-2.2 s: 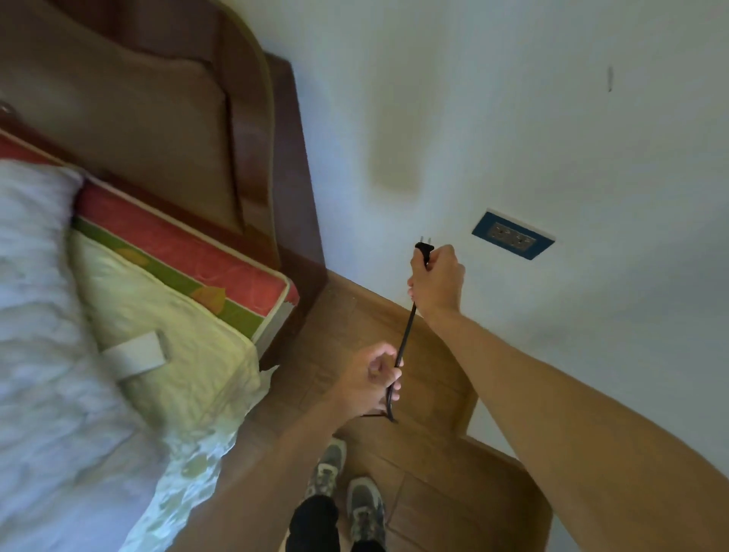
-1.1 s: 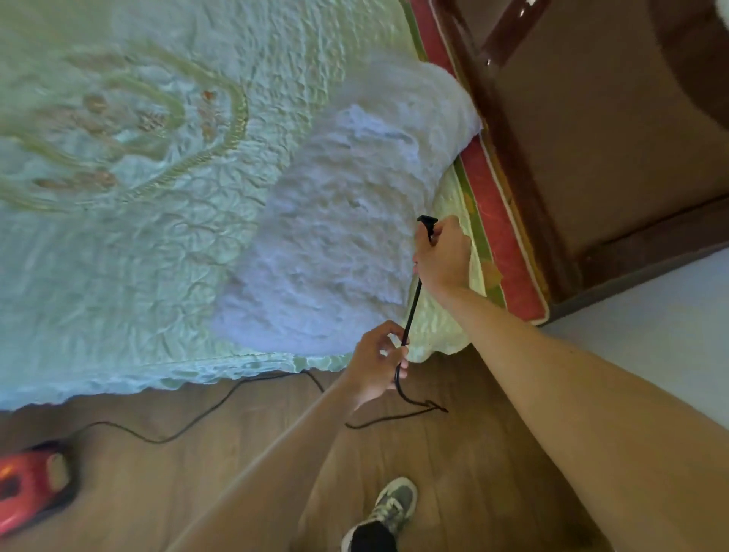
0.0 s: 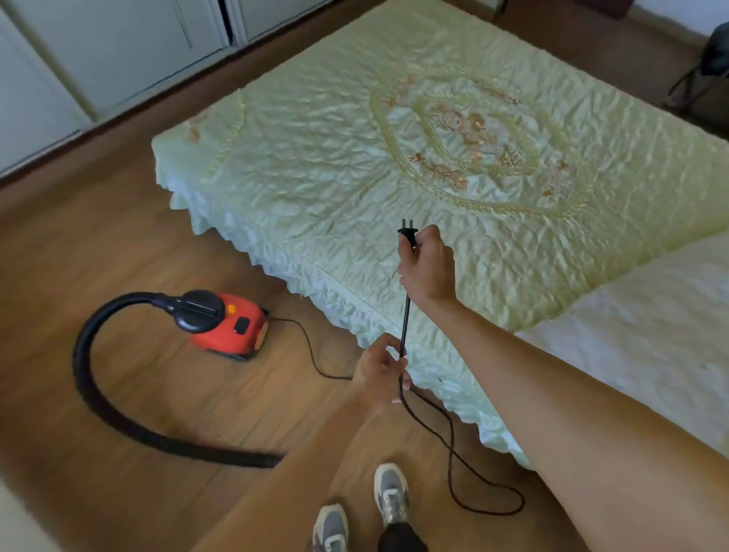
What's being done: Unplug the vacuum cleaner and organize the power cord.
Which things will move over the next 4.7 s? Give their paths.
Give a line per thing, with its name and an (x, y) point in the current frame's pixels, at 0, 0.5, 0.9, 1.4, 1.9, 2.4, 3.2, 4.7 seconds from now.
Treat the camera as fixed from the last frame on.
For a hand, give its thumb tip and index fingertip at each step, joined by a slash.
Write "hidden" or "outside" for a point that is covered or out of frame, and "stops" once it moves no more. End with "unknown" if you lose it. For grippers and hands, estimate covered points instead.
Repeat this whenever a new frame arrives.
black power cord with plug: (406, 319) (300, 266) (263, 245) (224, 270) (187, 283) (188, 290) (201, 302) (171, 303)
left hand: (400, 364)/(404, 361) (308, 313)/(313, 302) (279, 283)/(280, 265) (245, 301)/(242, 293) (211, 310)/(210, 304) (213, 313)/(208, 307) (226, 314)/(221, 309) (190, 373)/(183, 384)
right hand: (401, 235)/(413, 248) (266, 201)/(281, 210) (220, 194)/(237, 200) (170, 230)/(184, 231) (137, 256)/(146, 254) (140, 268)/(150, 268) (160, 294)/(168, 292) (173, 306)/(182, 301)

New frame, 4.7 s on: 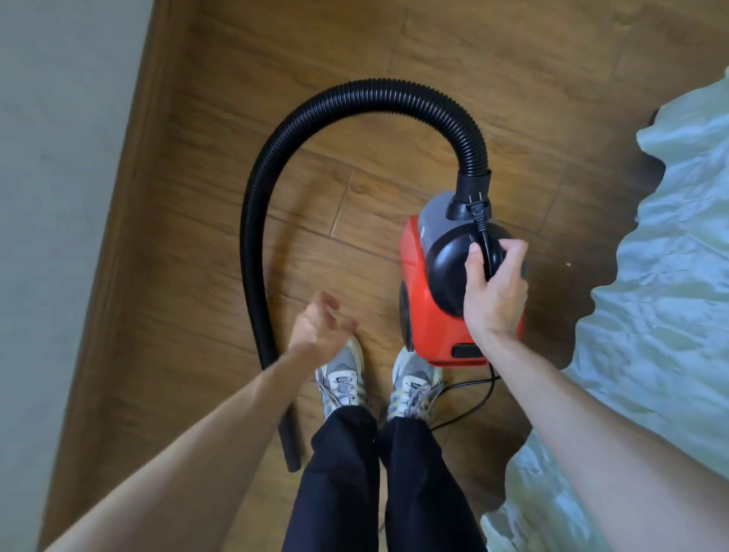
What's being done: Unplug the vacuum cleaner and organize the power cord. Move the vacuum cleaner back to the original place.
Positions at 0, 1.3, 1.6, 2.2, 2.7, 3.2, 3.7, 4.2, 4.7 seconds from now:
black power cord with plug: (484, 233) (577, 121) hidden hidden hidden hidden hidden hidden hidden
red and black vacuum cleaner: (453, 287) (488, 271) outside hidden hidden hidden hidden hidden hidden
black ribbed vacuum hose: (267, 168) outside hidden hidden hidden hidden hidden hidden hidden
left hand: (358, 317)/(338, 310) (142, 185)/(127, 153) unknown
right hand: (479, 245)/(494, 251) (578, 143)/(599, 177) unknown

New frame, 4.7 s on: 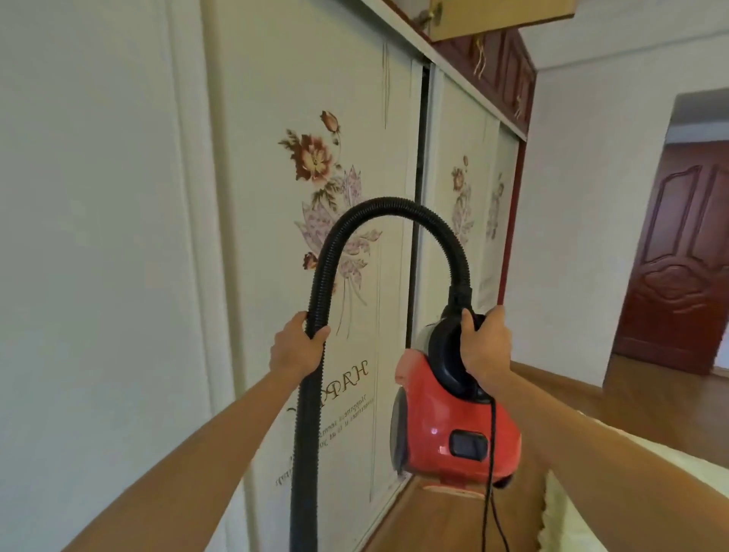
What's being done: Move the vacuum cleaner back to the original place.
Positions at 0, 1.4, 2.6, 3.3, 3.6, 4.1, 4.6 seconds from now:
black power cord with plug: (493, 438) (525, 349) (573, 326) (563, 303) (563, 301) (561, 301) (556, 304)
red and black vacuum cleaner: (453, 407) (511, 333) (564, 312) (555, 296) (555, 295) (553, 295) (549, 300)
black ribbed vacuum hose: (331, 250) (461, 241) (515, 247) (516, 249) (516, 255) (516, 258) (519, 268)
left hand: (328, 322)/(308, 311) (450, 280)/(443, 275) (506, 275)/(497, 270) (511, 271)/(503, 268) (512, 274)/(504, 271) (514, 274)/(508, 273) (517, 282)/(512, 282)
right hand: (468, 309)/(480, 321) (531, 284)/(539, 290) (573, 278)/(580, 282) (563, 271)/(568, 274) (562, 273)/(566, 275) (558, 275)/(562, 278) (555, 284)/(558, 286)

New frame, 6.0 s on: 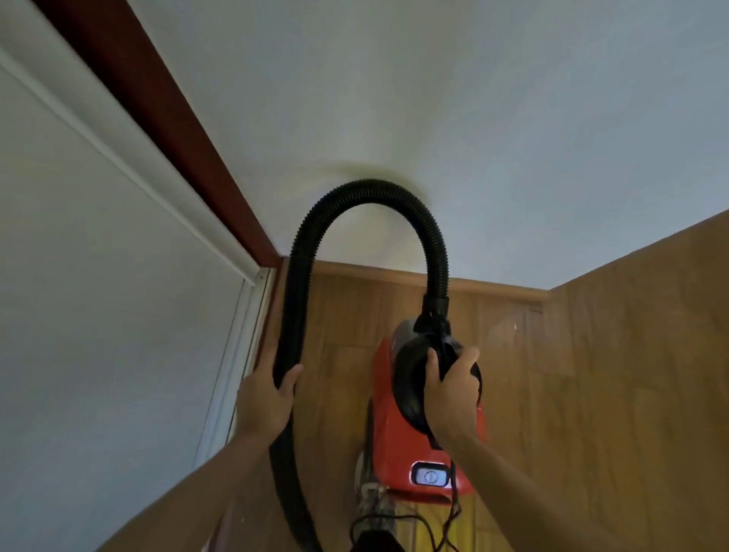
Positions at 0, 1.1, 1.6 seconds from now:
black power cord with plug: (453, 489) (418, 432) (420, 440)
red and black vacuum cleaner: (424, 414) (399, 366) (398, 367)
black ribbed vacuum hose: (305, 241) (313, 260) (305, 269)
left hand: (299, 363)/(279, 332) (318, 339)/(302, 324) (309, 338)/(288, 320)
right hand: (433, 352)/(447, 360) (407, 331)/(416, 333) (398, 344)/(419, 329)

